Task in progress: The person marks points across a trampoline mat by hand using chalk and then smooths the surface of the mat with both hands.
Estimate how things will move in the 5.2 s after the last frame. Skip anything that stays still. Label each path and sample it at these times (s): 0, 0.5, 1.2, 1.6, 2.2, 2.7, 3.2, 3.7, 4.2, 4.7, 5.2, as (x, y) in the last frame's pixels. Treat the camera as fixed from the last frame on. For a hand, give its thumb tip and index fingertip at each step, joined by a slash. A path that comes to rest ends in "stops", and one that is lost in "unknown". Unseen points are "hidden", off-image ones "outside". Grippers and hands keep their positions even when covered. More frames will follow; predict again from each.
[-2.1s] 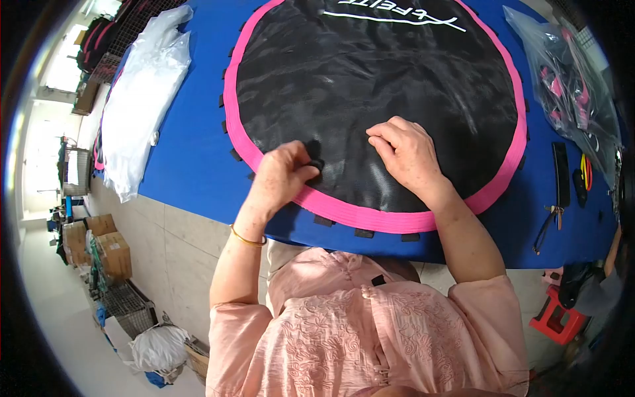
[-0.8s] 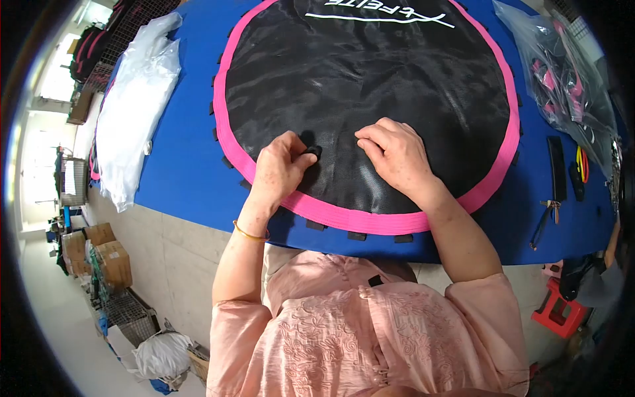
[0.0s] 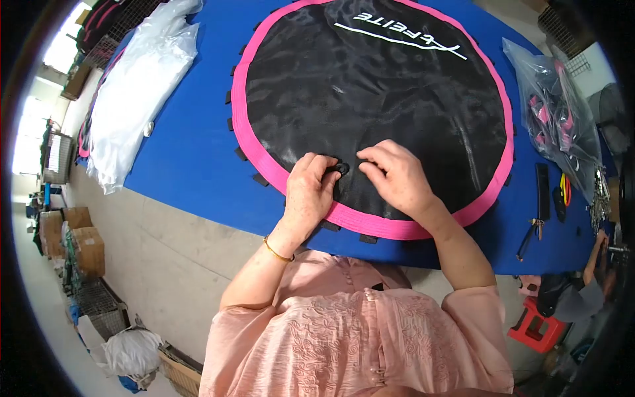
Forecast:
small black wad: (340, 168) (332, 169) (380, 152) (320, 169) (285, 143) (257, 96) (324, 94) (363, 80) (376, 84) (390, 83) (376, 86)
left hand: (336, 175)/(333, 163) (332, 174)/(327, 159) (318, 215)/(306, 186) (334, 219)/(323, 193) (316, 193)/(292, 162) stops
right hand: (367, 164)/(366, 153) (340, 173)/(340, 165) (380, 156)/(380, 145) (326, 167)/(324, 161) (288, 142)/(287, 136) (260, 98)/(259, 92) (325, 97)/(328, 89) (362, 83)/(368, 76) (373, 89)/(380, 82) (390, 86)/(396, 81) (374, 90)/(381, 83)

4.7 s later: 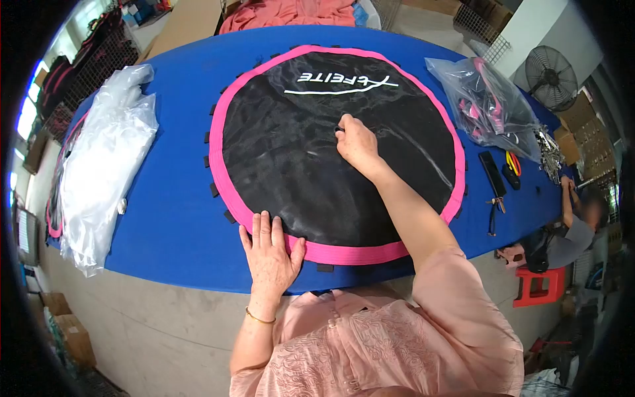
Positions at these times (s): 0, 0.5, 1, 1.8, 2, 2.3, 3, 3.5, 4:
small black wad: (339, 129) (329, 135) (372, 140) (319, 149) (315, 147) (301, 157) (333, 131) (371, 128) (411, 140)
right hand: (340, 132)/(345, 126) (328, 139)/(332, 131) (371, 143)/(375, 138) (320, 152)/(323, 144) (316, 150)/(319, 142) (303, 159)/(306, 150) (331, 134)/(338, 128) (370, 131)/(376, 126) (410, 142)/(416, 139)

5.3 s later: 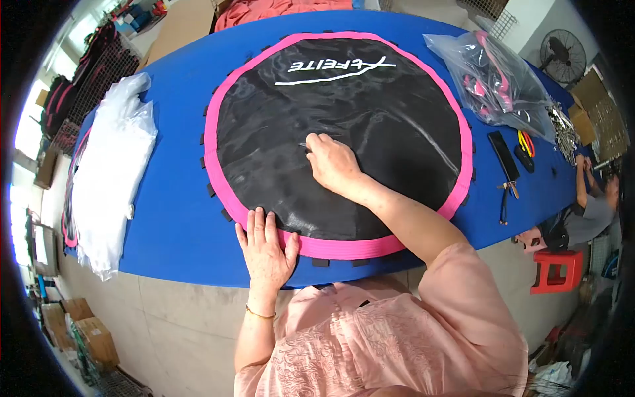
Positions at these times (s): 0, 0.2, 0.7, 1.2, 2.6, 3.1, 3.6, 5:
small black wad: (309, 151) (319, 134) (302, 127) (305, 125) (310, 136) (304, 150) (297, 130) (313, 124)
right hand: (311, 153)/(314, 147) (320, 137)/(322, 129) (301, 131)/(305, 123) (303, 129)/(308, 120) (310, 140)/(313, 131) (308, 151)/(309, 143) (300, 133)/(299, 127) (312, 127)/(314, 121)

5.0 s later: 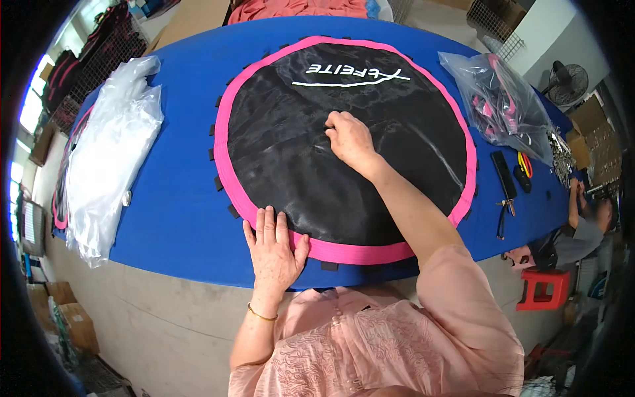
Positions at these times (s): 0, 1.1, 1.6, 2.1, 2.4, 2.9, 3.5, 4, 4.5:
small black wad: (329, 127) (361, 132) (348, 151) (344, 166) (327, 146) (290, 143) (294, 137) (368, 123) (421, 126)
right hand: (329, 131)/(331, 124) (360, 135)/(367, 129) (347, 154)/(352, 147) (344, 169)/(348, 162) (327, 148)/(331, 141) (290, 144)/(293, 137) (293, 138)/(298, 131) (367, 125)/(374, 120) (419, 129)/(423, 124)

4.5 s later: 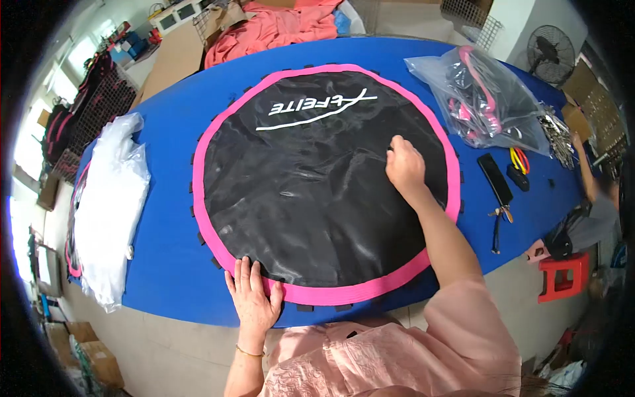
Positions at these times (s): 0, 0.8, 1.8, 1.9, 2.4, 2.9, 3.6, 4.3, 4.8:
left hand: (278, 283)/(254, 263) (274, 282)/(255, 262) outside unknown

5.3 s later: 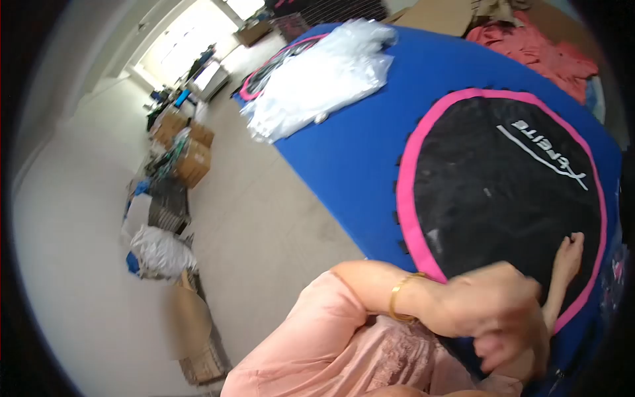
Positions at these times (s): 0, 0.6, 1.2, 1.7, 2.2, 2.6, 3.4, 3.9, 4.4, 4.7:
small black wad: (570, 238) (569, 236) (570, 238) (569, 237) (544, 239) (480, 267) (477, 275) (504, 299) (501, 292) (482, 275)
left hand: (540, 291)/(494, 361) (218, 269)/(289, 353) (433, 365)/(401, 352) (443, 311)/(461, 289) unknown
right hand: (569, 238)/(573, 234) (567, 238)/(572, 237) (567, 237)/(573, 236) (567, 237)/(573, 237) (544, 242)/(548, 236) (483, 270)/(484, 265) (476, 280)/(480, 275) (502, 302)/(508, 298) (500, 296)/(505, 291) (484, 279)/(488, 275)

